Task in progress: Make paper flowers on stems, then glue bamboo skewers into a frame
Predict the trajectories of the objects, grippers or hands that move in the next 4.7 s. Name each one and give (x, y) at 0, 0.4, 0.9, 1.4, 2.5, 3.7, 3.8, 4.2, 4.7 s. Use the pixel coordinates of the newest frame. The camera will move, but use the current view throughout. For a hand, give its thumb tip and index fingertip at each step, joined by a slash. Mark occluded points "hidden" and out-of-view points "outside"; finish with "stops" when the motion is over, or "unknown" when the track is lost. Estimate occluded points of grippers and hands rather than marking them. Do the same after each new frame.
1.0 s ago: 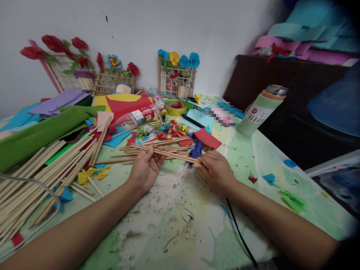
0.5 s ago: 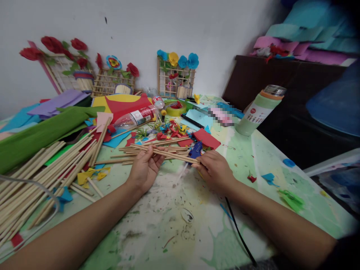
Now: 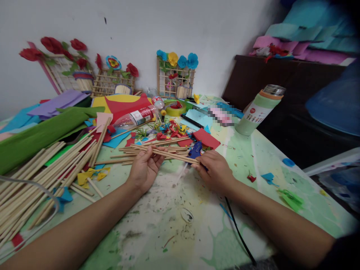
pair of bamboo sticks: (166, 154) (166, 153) (166, 154) (166, 155) (166, 159) (167, 160) (167, 159) (166, 157) (142, 177)
left hand: (153, 148)/(155, 147) (152, 147)/(155, 147) (153, 147)/(156, 148) (156, 154)/(156, 149) (157, 149)/(159, 150) (162, 149)/(163, 157) (162, 149)/(163, 157) (166, 151)/(166, 154) (146, 180)/(144, 181)
right hand: (193, 164)/(197, 169) (193, 165)/(195, 168) (193, 164)/(193, 165) (196, 161)/(193, 160) (193, 171)/(191, 168) (191, 175)/(197, 185) (190, 175)/(195, 185) (185, 183)/(190, 191) (194, 171)/(194, 176)

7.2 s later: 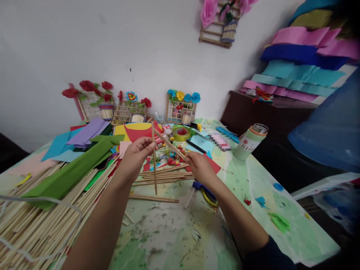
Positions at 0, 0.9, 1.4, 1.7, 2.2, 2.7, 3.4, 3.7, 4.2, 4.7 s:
bamboo stick: (154, 159) (138, 152) (142, 152) (143, 152) (145, 153) (146, 153) (155, 152) (155, 152) (156, 141) (181, 179)
bamboo stick: hidden hidden hidden hidden hidden hidden (158, 153) (158, 154) (178, 172) (175, 188)
left hand: (157, 144)/(156, 144) (139, 140)/(138, 138) (145, 144)/(143, 141) (147, 144)/(144, 140) (149, 144)/(146, 141) (148, 143)/(146, 142) (149, 142)/(149, 141) (150, 141)/(147, 141) (158, 145)/(160, 145) (193, 170)/(193, 176)
right hand: (187, 158)/(186, 163) (177, 187)/(177, 188) (179, 178)/(180, 179) (185, 176)/(183, 177) (186, 177)/(184, 178) (187, 176)/(185, 178) (177, 174)/(178, 178) (177, 174)/(178, 178) (199, 155)/(197, 158) (198, 160)/(193, 163)

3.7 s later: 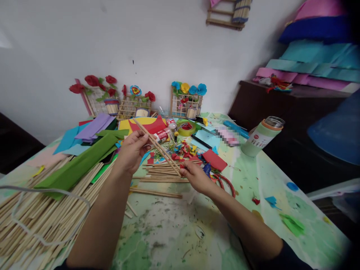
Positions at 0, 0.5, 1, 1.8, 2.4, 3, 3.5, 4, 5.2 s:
bamboo stick: (157, 147) (157, 135) (184, 176) (180, 157) (172, 148) (169, 151) (167, 154) (166, 150) (163, 153)
bamboo stick: (160, 149) (181, 168) (177, 185) (183, 158) (174, 148) (171, 150) (169, 153) (167, 150) (165, 152)
left hand: (151, 135)/(149, 134) (160, 139)/(161, 139) (197, 166)/(197, 172) (187, 153)/(188, 152) (176, 148)/(176, 147) (169, 146)/(172, 145) (169, 147)/(168, 145) (170, 146)/(169, 143) (166, 140)/(167, 143)
right hand: (181, 170)/(182, 174) (204, 150)/(201, 153) (203, 155)/(197, 158) (194, 158)/(192, 159) (179, 173)/(178, 164) (175, 175)/(177, 180) (171, 183)/(170, 180) (172, 175)/(172, 181) (167, 184)/(167, 193)

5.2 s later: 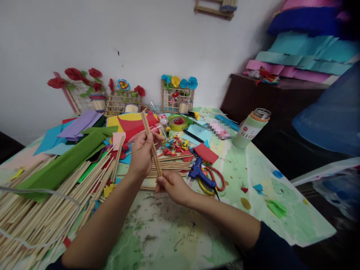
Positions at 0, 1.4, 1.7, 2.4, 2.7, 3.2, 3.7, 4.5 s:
bamboo stick: (151, 147) (160, 197) (163, 203) (163, 205) (163, 206) (164, 203) stops
bamboo stick: (154, 146) (161, 197) (164, 204) (165, 206) (164, 206) (166, 204) stops
blue hot glue gun: (199, 170) (200, 168) (193, 176) (190, 177) (188, 178) (190, 176) stops
left hand: (153, 134)/(154, 137) (167, 174)/(168, 176) (172, 178)/(173, 181) (171, 179)/(172, 179) (171, 179)/(172, 179) (173, 180)/(173, 180) stops
right hand: (158, 178)/(158, 187) (203, 174)/(206, 171) (196, 184)/(190, 184) (191, 182)/(186, 188) (189, 185)/(185, 191) (191, 182)/(187, 189) stops

